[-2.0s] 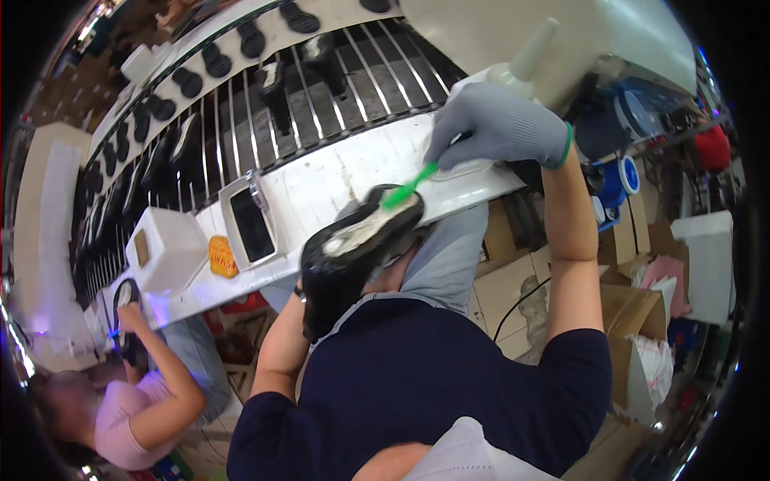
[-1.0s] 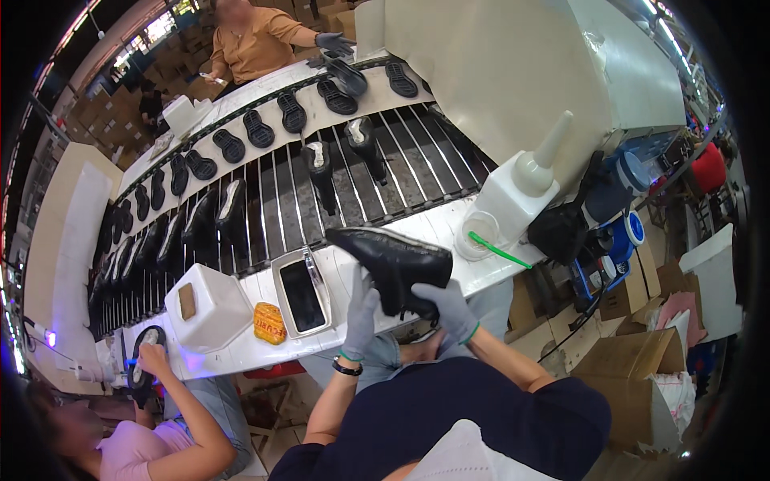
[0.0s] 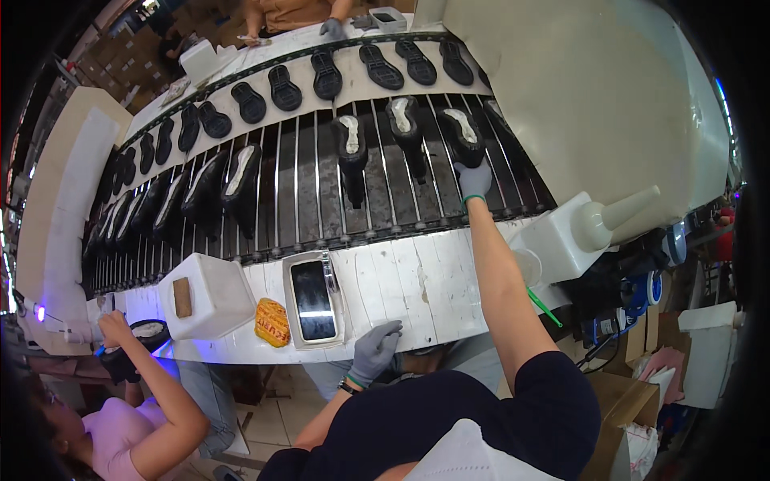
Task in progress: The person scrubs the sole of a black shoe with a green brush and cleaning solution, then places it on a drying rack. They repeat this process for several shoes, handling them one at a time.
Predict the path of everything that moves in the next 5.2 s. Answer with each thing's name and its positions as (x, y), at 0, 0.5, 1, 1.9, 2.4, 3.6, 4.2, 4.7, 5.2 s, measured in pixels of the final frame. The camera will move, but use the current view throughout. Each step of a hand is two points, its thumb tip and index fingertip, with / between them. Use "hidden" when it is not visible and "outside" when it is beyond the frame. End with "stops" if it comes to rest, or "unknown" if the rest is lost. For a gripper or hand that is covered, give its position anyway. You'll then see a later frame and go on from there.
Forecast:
left hand: (394, 335)/(396, 324) (392, 334)/(395, 324) (394, 338)/(396, 327) (404, 324)/(401, 306) (422, 310)/(417, 277) (386, 277)/(379, 257) (377, 246)/(368, 243) (395, 257)/(392, 253) (393, 252)/(390, 249)
right hand: (455, 164)/(471, 155) (452, 160)/(469, 153) (446, 160)/(473, 155) (433, 185)/(463, 168) (416, 246)/(430, 213) unknown

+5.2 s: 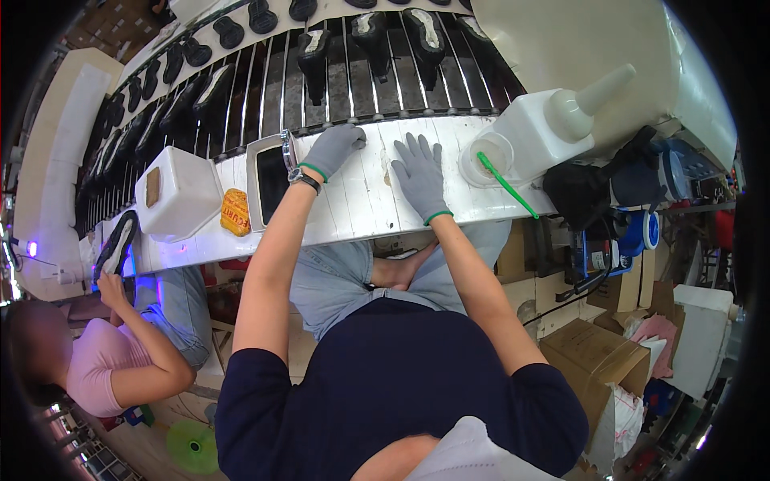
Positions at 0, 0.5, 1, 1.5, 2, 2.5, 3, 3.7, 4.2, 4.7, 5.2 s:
left hand: (360, 144)/(358, 142) (359, 144)/(356, 141) (355, 143)/(356, 143) (361, 136)/(362, 132) (358, 143)/(359, 141) (397, 84)/(393, 76) (322, 269)/(324, 275) (376, 200)/(367, 202) (392, 186)/(394, 168) stops

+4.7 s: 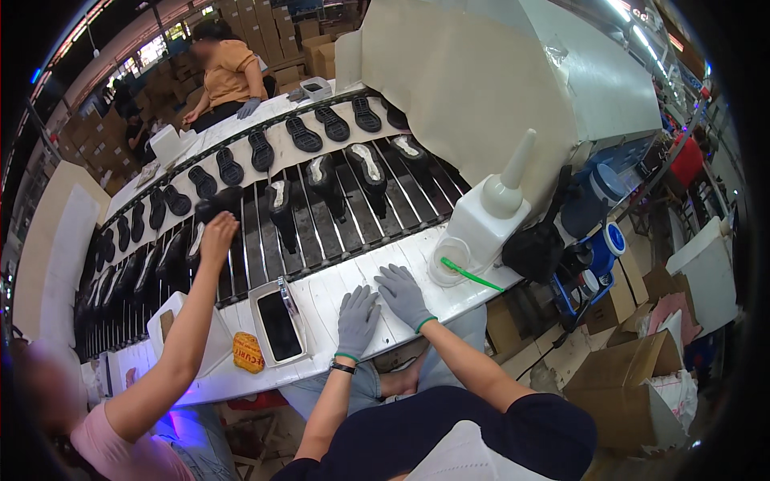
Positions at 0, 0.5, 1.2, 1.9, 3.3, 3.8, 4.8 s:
left hand: (376, 308)/(375, 293) (380, 307)/(376, 294) (379, 306)/(378, 293) (380, 306)/(378, 293) (382, 305)/(379, 291) (382, 305)/(380, 291) (238, 419)/(262, 312)

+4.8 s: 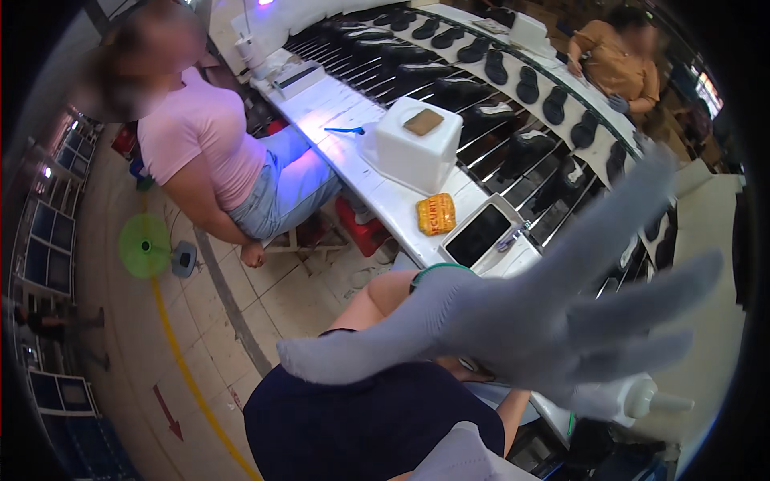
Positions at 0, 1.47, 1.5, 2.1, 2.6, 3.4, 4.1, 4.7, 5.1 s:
left hand: (534, 301)/(618, 278) (530, 305)/(507, 318) (528, 303)/(505, 317) (523, 300)/(503, 312) (520, 303)/(505, 312) (515, 303)/(499, 313) (515, 304)/(499, 312) (520, 298)/(504, 308) (525, 303)/(512, 310)

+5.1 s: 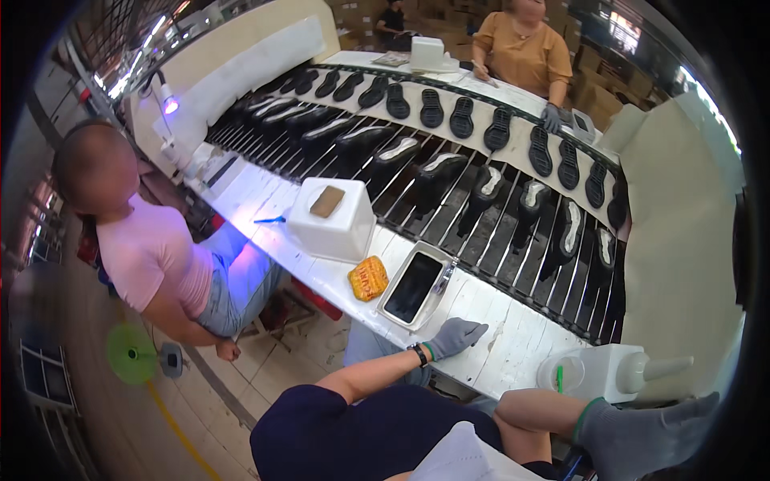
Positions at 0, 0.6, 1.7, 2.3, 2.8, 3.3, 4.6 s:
left hand: (482, 328)/(473, 337) (476, 326)/(467, 337) (474, 339)/(474, 329) (474, 339)/(470, 337) (476, 340)/(469, 338) (471, 340)/(470, 332) (489, 318)/(491, 273)
right hand: outside/(721, 343) (512, 343)/(473, 322) (457, 331)/(460, 315) (458, 330)/(462, 314) (458, 331)/(463, 316) (455, 332)/(460, 315) (498, 329)/(522, 310)

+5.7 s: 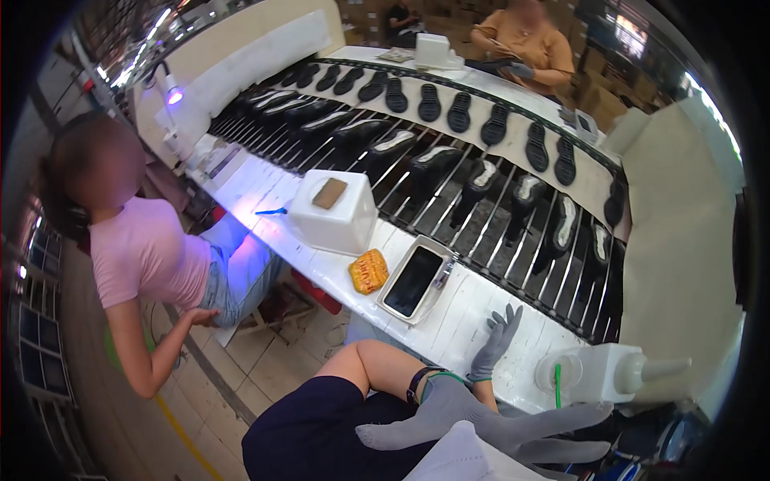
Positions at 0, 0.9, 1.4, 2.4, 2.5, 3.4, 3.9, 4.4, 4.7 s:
left hand: outside/(572, 463) (537, 421)/(586, 422) (491, 423)/(592, 424) (432, 309)/(478, 344) (422, 282)/(461, 316) (484, 327)/(483, 330) (485, 327)/(484, 328) (480, 304)/(477, 322) (448, 264)/(501, 274)
right hand: (498, 322)/(521, 307) (494, 322)/(519, 308) (494, 322)/(519, 309) (493, 324)/(516, 309) (495, 324)/(518, 310) (498, 320)/(492, 310) stops

